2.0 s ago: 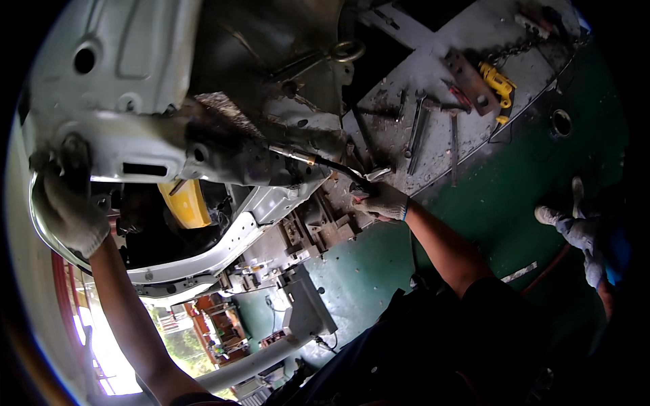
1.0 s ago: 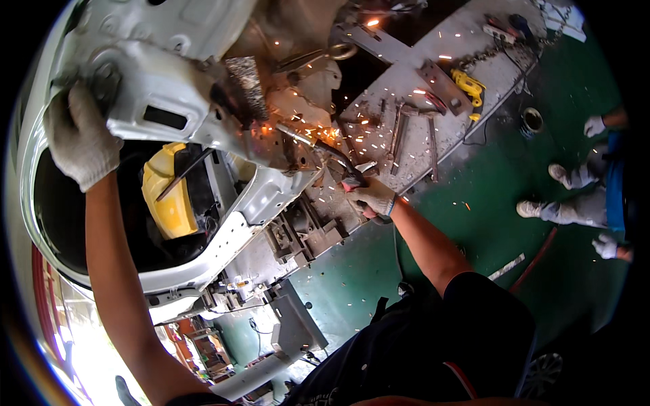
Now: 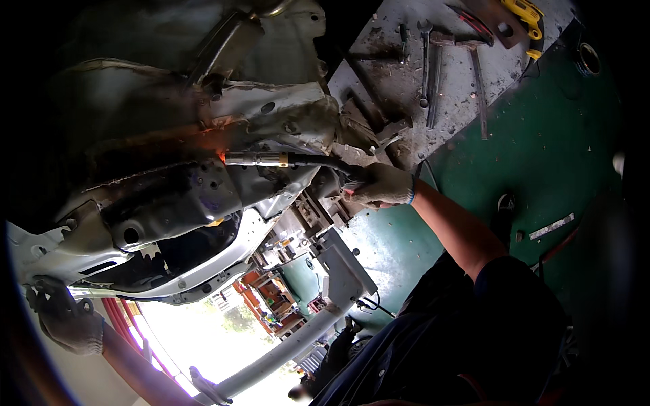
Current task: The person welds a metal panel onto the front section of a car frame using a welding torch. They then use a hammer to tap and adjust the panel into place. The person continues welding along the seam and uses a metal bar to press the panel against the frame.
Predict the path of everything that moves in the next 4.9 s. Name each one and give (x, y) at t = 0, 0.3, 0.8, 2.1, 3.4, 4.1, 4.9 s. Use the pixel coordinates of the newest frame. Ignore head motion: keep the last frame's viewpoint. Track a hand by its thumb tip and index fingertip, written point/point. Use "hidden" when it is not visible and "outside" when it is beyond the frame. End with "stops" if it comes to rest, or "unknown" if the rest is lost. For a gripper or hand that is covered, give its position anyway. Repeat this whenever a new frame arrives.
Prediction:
welding torch with red handle: (333, 164) (346, 155) (343, 132) (372, 179) (338, 153) (438, 154) (354, 163)
right hand: (350, 198)/(352, 197) (360, 189)/(363, 187) (366, 178)/(379, 177) (384, 204)/(379, 187) (356, 186)/(357, 189) (424, 175)/(414, 179) (367, 200)/(365, 189)

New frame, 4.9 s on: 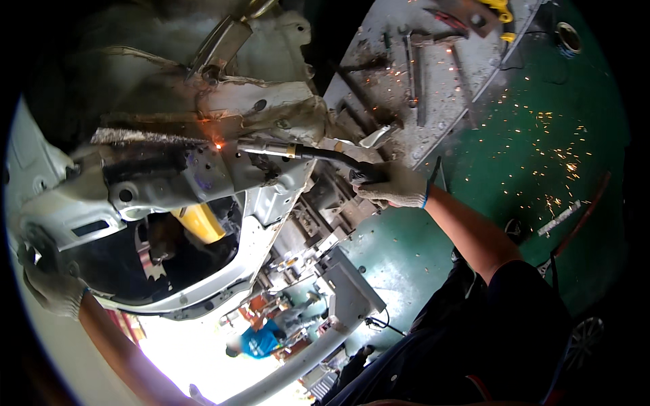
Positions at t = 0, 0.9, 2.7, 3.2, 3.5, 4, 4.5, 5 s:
welding torch with red handle: (343, 160) (328, 155) (405, 145) outside outside hidden hidden outside
left hand: (27, 258)/(28, 244) (41, 281)/(27, 270) unknown
right hand: (359, 194)/(358, 186) (351, 180)/(357, 186) (437, 190)/(438, 176) (473, 46)/(478, 46) outside unknown

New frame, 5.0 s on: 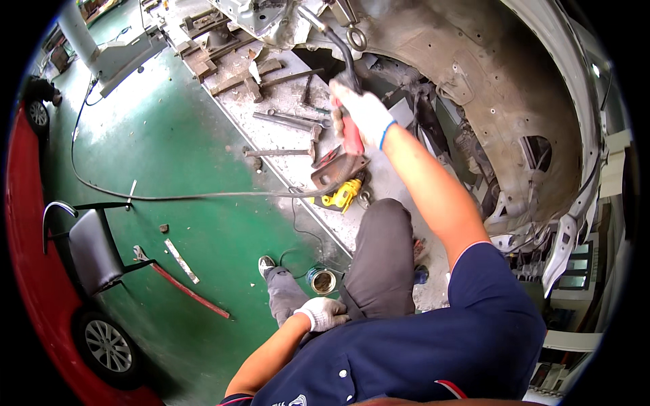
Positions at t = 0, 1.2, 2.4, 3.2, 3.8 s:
welding torch with red handle: (350, 77) (334, 42) hidden hidden (330, 44)
left hand: (348, 318)/(340, 316) (300, 300)/(303, 300) (400, 103)/(388, 57) (431, 75)/(426, 23) (365, 123)/(327, 98)
right hand: (335, 83)/(337, 104) (335, 35)/(327, 51) stops

